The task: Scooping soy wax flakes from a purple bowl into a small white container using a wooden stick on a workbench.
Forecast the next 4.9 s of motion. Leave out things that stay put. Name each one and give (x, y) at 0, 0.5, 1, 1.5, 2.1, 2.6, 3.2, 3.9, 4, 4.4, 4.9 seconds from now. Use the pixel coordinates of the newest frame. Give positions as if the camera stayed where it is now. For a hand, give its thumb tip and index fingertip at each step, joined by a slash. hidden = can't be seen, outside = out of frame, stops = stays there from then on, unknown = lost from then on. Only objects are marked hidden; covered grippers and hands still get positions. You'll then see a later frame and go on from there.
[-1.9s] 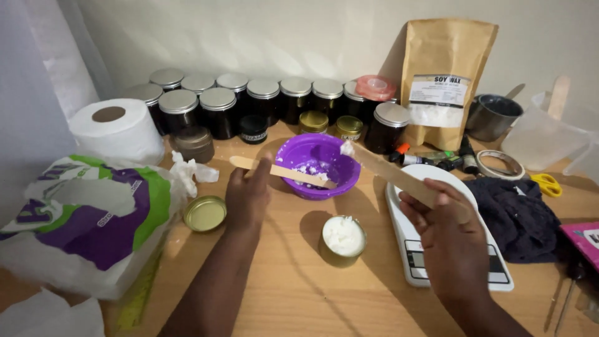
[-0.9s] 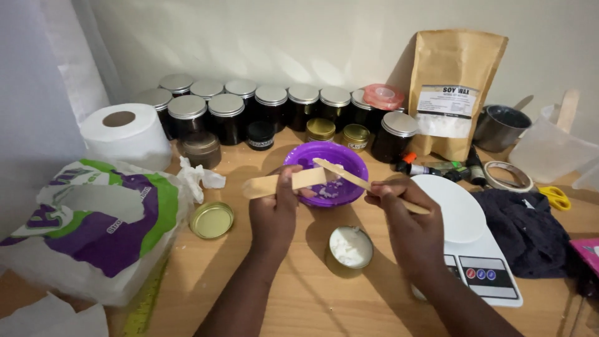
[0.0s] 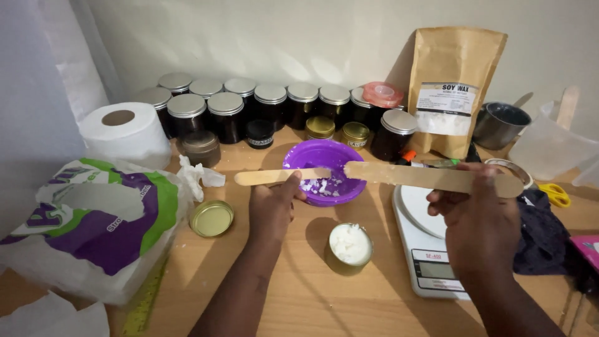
wide wooden stick with wax residue: (432, 179) (452, 208) (437, 213) (416, 213) (423, 213) (402, 215) (421, 212) (418, 214) (426, 213) (419, 213) (413, 207)
left hand: (297, 171)/(298, 183) (372, 288)/(330, 207) (358, 273)/(343, 229) (358, 276)/(342, 231) (357, 275)/(343, 221) (357, 273)/(345, 226) (354, 277)/(342, 222) (347, 286)/(337, 204) (358, 288)/(341, 217) (353, 284)/(344, 232) (356, 261)/(349, 217)
right hand: (485, 165)/(459, 172) (493, 187)/(461, 198) (471, 190)/(442, 205) (449, 196)/(449, 198) (456, 192)/(452, 194) (432, 200)/(432, 203) (455, 189)/(447, 192) (441, 214)/(434, 202) (457, 192)/(449, 194) (452, 194)/(446, 194) (446, 187)/(442, 190)

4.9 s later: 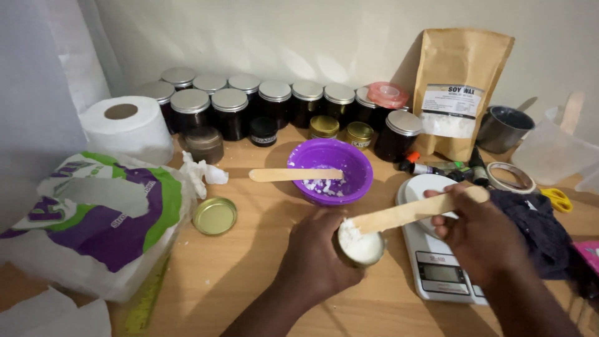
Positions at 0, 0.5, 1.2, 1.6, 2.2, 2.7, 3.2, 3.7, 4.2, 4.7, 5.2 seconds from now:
wide wooden stick with wax residue: (419, 210) (422, 155) (395, 189) (380, 191) (409, 194) (392, 197) (383, 196) (347, 192) (346, 191) (381, 192) (354, 189)
wooden craft stick: (296, 174) (296, 174) (296, 174) (296, 174) (296, 174) (296, 174) (290, 186) (299, 180) (291, 178) (289, 176) (296, 182)
small gold tin of white wax: (358, 243) (336, 143) (332, 141) (337, 142) (341, 195) (345, 243) stops
left hand: (362, 263)/(356, 219) (312, 145)/(341, 125) (308, 138)/(343, 119) (316, 142)/(354, 126) (359, 214)/(343, 173) (369, 242)/(337, 205) (267, 178)/(279, 170) (277, 176)/(293, 167) (262, 176)/(283, 167) (257, 169)/(277, 167) (261, 180)/(268, 194)
right hand: (453, 191)/(449, 194) (459, 154)/(457, 163) (413, 198)/(415, 204) (385, 218)/(385, 201) (433, 199)/(430, 201) (402, 213)/(389, 204) (392, 215)/(392, 195) (370, 235)/(363, 206) (376, 235)/(368, 206) (394, 221)/(390, 195) (375, 236)/(369, 205)

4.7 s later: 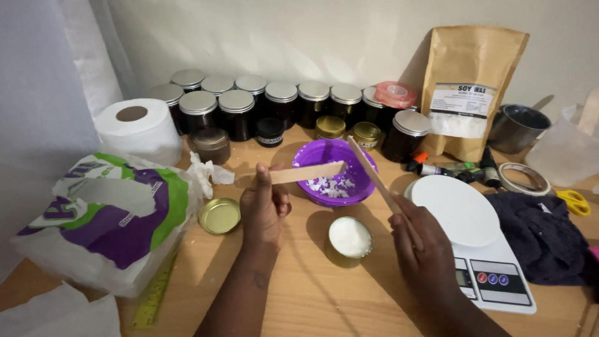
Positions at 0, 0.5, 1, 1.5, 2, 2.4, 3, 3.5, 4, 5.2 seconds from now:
wide wooden stick with wax residue: (384, 191) (357, 188) (337, 193) (335, 187) (357, 188) (393, 181) (401, 187) (404, 183) (380, 190) (346, 194)
wooden craft stick: (292, 175) (301, 181) (301, 185) (300, 174) (307, 183) (310, 185) (319, 183) (311, 186) (299, 178) (294, 176)
left hand: (261, 168)/(282, 166) (265, 179)/(272, 193) (269, 181)/(272, 196) (235, 172)/(264, 186) (261, 172)/(283, 193) (256, 176)/(287, 194) (297, 171)/(312, 175) (284, 169)/(302, 181) (274, 167)/(292, 175) (265, 171)/(275, 184)
right hand: (396, 220)/(393, 194) (378, 235)/(372, 204) (370, 238)/(362, 220) (372, 236)/(358, 210) (384, 224)/(376, 202) (412, 201)/(403, 182) (417, 194)/(404, 203) (424, 200)/(412, 178) (406, 219)/(386, 197) (374, 245)/(360, 210)

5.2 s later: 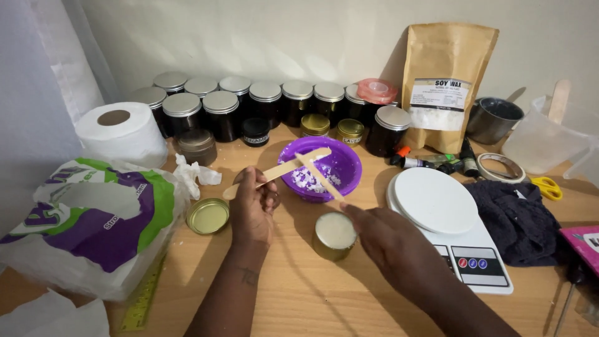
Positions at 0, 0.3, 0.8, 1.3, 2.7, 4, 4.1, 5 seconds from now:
wide wooden stick with wax residue: (329, 188) (361, 178) (383, 173) (392, 183) (396, 175) (361, 180) (360, 181) (344, 172)
wooden craft stick: (278, 172) (277, 173) (292, 175) (286, 172) (291, 175) (277, 194) (276, 197) (267, 189)
left hand: (251, 169)/(262, 182) (247, 169)/(258, 186) (264, 168)/(277, 188) (259, 169)/(279, 179) (288, 178)/(291, 169) (263, 188)/(268, 189) (267, 191)/(269, 192) (256, 185)/(260, 187)
right hand: (359, 236)/(343, 203) (378, 213)/(367, 188) (407, 187)/(392, 169) (431, 189)/(412, 183) (419, 182)/(404, 171) (394, 199)/(392, 198) (402, 209)/(382, 193) (362, 201)/(358, 205)

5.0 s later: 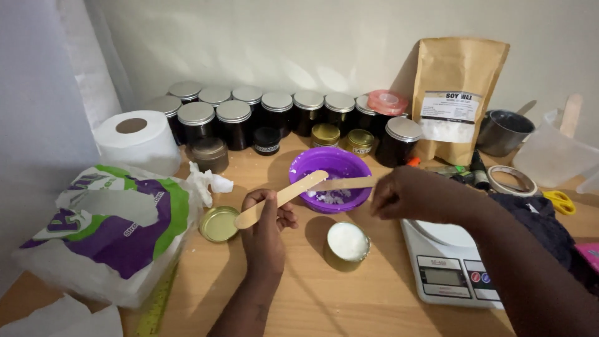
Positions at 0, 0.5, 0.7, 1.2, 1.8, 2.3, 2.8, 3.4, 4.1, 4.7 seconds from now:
wide wooden stick with wax residue: (358, 183) (357, 183) (363, 183) (430, 174) (435, 178) (440, 203) (437, 208) (422, 212) (448, 208) (420, 219)
wooden craft stick: (282, 198) (279, 196) (284, 194) (297, 194) (296, 188) stops
left hand: (271, 194)/(275, 196) (266, 192)/(271, 191) (272, 190)/(276, 187) (287, 193)/(291, 186) (287, 190)/(295, 194) (369, 274)/(337, 218) (364, 264)/(342, 221) (363, 265)/(349, 224) (364, 265)/(345, 217) (366, 265)/(348, 228)
right hand: (376, 212)/(372, 215) (377, 157)/(388, 150) (395, 174)/(405, 182) (474, 161)/(469, 163) (483, 175)/(473, 174) (489, 177)/(481, 182) (480, 178)/(451, 193) (464, 186)/(456, 196) (489, 178)/(460, 194) (451, 201)/(445, 203)

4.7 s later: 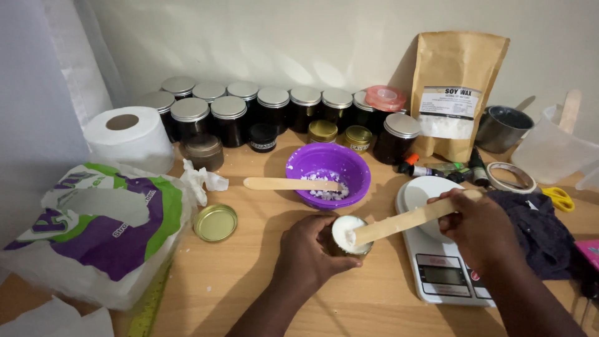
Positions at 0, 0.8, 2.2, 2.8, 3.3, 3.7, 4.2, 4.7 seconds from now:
wide wooden stick with wax residue: (417, 216) (420, 211) (436, 210) (422, 216) (427, 209) (440, 210) (419, 215) (433, 210)
right hand: (448, 198)/(443, 200) (459, 185)/(441, 197) (474, 188)/(458, 192) (460, 191)/(444, 201) (461, 205)/(449, 201) (479, 179)/(452, 194) (455, 196)/(446, 200) (473, 183)/(445, 198)

